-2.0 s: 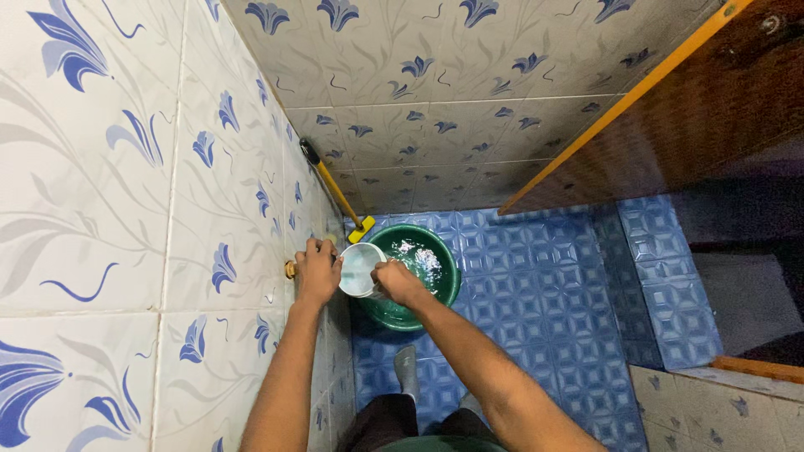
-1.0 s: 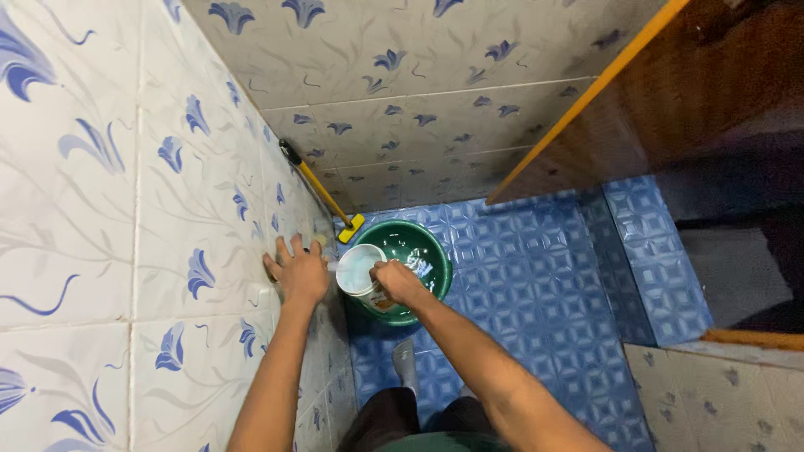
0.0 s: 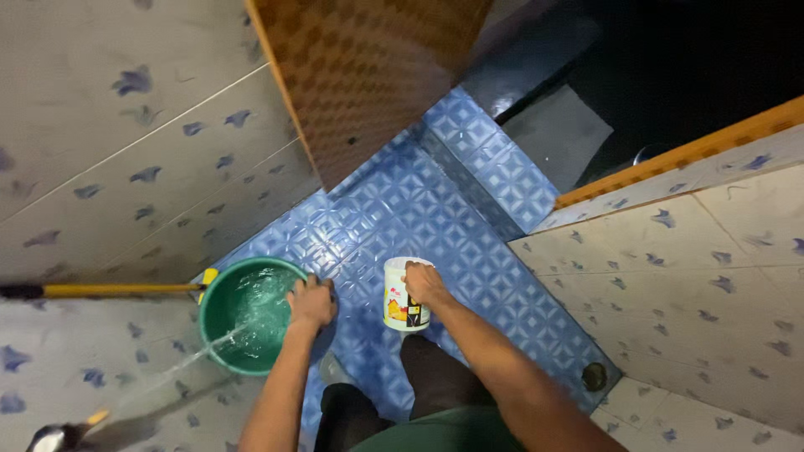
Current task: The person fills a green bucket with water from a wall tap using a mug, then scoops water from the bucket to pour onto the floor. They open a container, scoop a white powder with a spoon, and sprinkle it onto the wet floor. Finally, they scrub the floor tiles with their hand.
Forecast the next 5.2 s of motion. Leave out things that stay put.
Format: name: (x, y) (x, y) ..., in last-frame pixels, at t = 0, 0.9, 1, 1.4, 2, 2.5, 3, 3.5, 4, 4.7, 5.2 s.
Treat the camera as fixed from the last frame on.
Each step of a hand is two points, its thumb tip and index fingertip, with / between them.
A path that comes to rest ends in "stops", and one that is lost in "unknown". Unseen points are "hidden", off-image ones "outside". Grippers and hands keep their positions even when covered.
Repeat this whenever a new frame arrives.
white plastic mug with cartoon print: (406, 295) (429, 283) (426, 280) (429, 291) (435, 330) (458, 373) (467, 441) outside outside (453, 401) (425, 370)
left hand: (331, 303)/(330, 285) (385, 281)/(384, 267) (385, 285)/(383, 270) (387, 295)/(386, 282) (401, 329)/(403, 319) (421, 364)/(430, 355) (468, 375)/(475, 366) (475, 399)/(481, 389) (466, 393)/(471, 383) (378, 362)/(380, 350) (333, 355)/(332, 344)
right hand: (403, 280)/(412, 273) (433, 266)/(442, 265) (432, 264)/(441, 265) (451, 275)/(462, 278) (458, 324)/(467, 325) (473, 376)/(481, 378) (496, 443)/(498, 449) outside outside (470, 398)/(480, 395) (431, 372)/(440, 371)

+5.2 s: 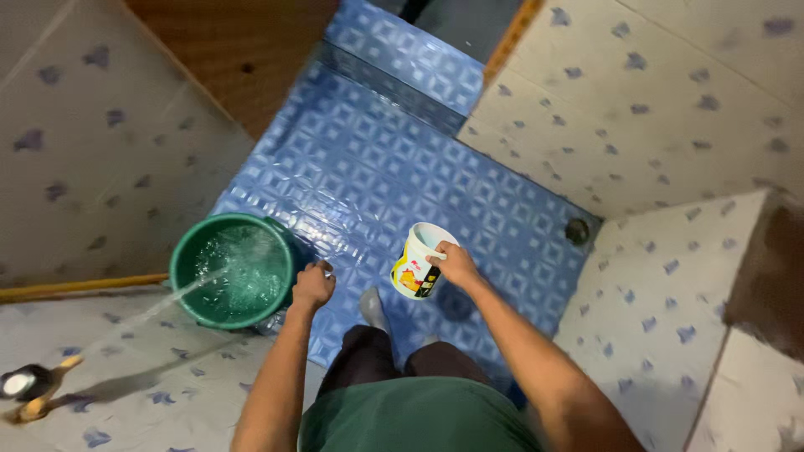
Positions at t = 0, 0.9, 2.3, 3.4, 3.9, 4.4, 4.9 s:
white plastic mug with cartoon print: (422, 260) (356, 206) (292, 232) (205, 301) (194, 308) stops
left hand: (332, 278)/(328, 270) (246, 300)/(239, 299) (127, 341)/(85, 356) (143, 350)/(131, 345) stops
right hand: (428, 258)/(437, 256) (358, 200)/(363, 191) (307, 232)/(304, 229) (231, 296)/(219, 297) (222, 297)/(212, 299) (229, 299)/(212, 301) (229, 299)/(213, 300)

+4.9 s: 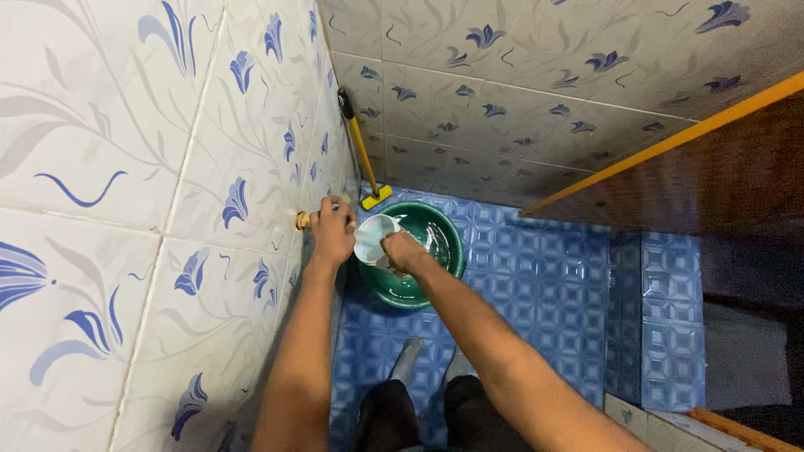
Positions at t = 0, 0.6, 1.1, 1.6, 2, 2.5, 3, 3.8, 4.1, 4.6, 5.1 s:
white plastic mug with cartoon print: (378, 242) (377, 243) (390, 247) (482, 315) (544, 390) outside outside outside outside outside outside
left hand: (350, 228)/(353, 220) (353, 226)/(353, 219) (355, 221)/(353, 213) (364, 229)/(359, 202) (451, 281)/(462, 257) (495, 339)/(512, 327) (558, 415)/(573, 410) outside outside (582, 439)/(594, 430) (586, 449)/(596, 439)
right hand: (395, 265)/(390, 252) (395, 262)/(389, 253) (403, 275)/(400, 260) (479, 330)/(479, 324) (533, 399)/(531, 394) outside outside outside outside outside outside

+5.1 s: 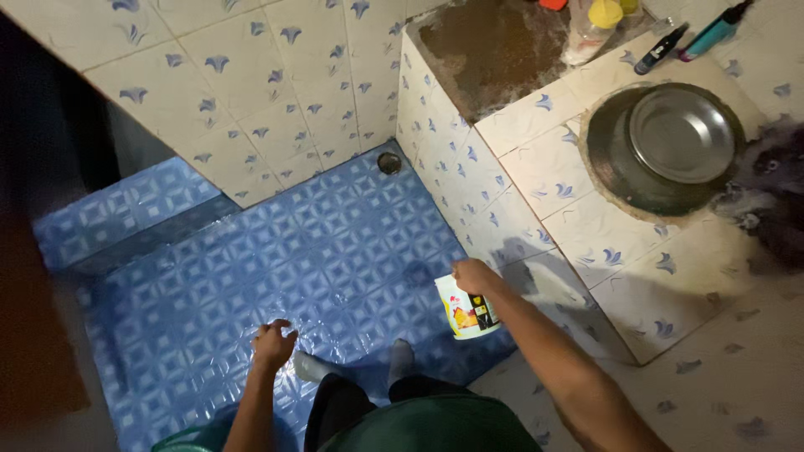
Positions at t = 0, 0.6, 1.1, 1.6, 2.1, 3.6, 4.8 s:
white plastic mug with cartoon print: (469, 305) (486, 226) (566, 116) (667, 58) (689, 74) stops
clear plastic powder jar: (588, 36) (588, 36) (588, 36) (588, 36) (588, 36) (544, 68) (464, 125)
yellow jar lid with handle: (605, 13) (605, 13) (605, 13) (605, 13) (605, 13) outside (518, 84)
left hand: (299, 330)/(288, 320) (335, 262)/(334, 253) (387, 188)/(386, 179) (484, 141)/(485, 131) (533, 120)/(532, 106) (485, 101)/(479, 93) (459, 167)/(431, 115)
right hand: (455, 276)/(457, 273) (476, 237)/(478, 235) (530, 171)/(530, 166) (599, 136)/(600, 135) (600, 101)/(601, 100) (543, 79)/(547, 49) (458, 123)/(450, 107)

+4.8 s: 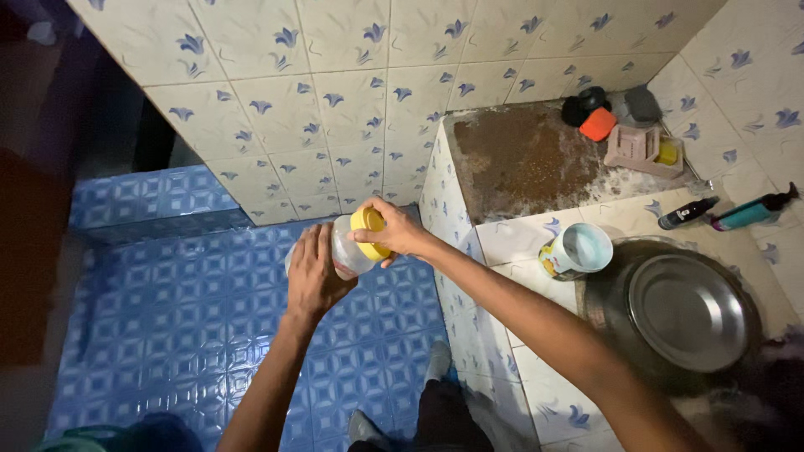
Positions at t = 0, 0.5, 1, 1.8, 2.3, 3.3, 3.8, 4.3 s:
clear plastic powder jar: (329, 250) (328, 261) (324, 263) (344, 270) (331, 291) (325, 275) (331, 277) (346, 298)
yellow jar lid with handle: (369, 234) (373, 250) (375, 258) (371, 247) (355, 286) (356, 268) (365, 267) (375, 231)
left hand: (352, 272)/(329, 222) (346, 274)/(333, 223) (339, 274)/(336, 220) (360, 290)/(339, 224) (356, 310)/(336, 230) (336, 300)/(327, 228) (343, 300)/(331, 228) (347, 326)/(344, 249)
right hand: (350, 236)/(358, 215) (359, 252)/(362, 215) (365, 263)/(367, 221) (364, 242)/(368, 213) (363, 290)/(330, 245) (367, 282)/(358, 190) (370, 278)/(354, 223) (386, 215)/(392, 213)

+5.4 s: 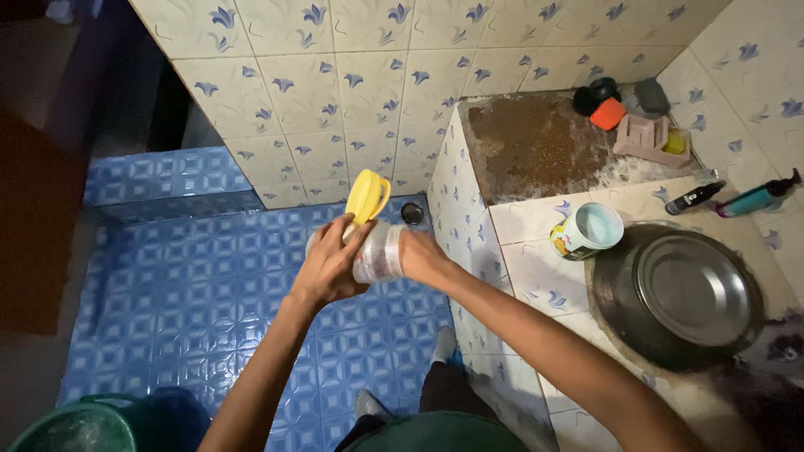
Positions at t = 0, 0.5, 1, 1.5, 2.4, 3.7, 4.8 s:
clear plastic powder jar: (364, 254) (364, 270) (362, 286) (342, 276) (248, 268) (197, 267) (107, 263)
yellow jar lid with handle: (366, 200) (360, 217) (353, 235) (314, 235) (191, 253) (134, 256) (28, 257)
small pink plastic spoon: hidden hidden (382, 285) (375, 268) (363, 198) (296, 158) (196, 127)
left hand: (363, 281)/(372, 220) (359, 303)/(365, 237) (355, 315)/(359, 253) (343, 313)/(326, 248) (270, 295)/(213, 257) (225, 294)/(156, 258) (144, 288)/(57, 257)
right hand: (380, 259)/(385, 249) (387, 272)/(387, 266) (383, 299)/(384, 291) (403, 267)/(402, 268) (382, 201)/(387, 202) (315, 159)/(320, 162) (216, 130)/(221, 131)

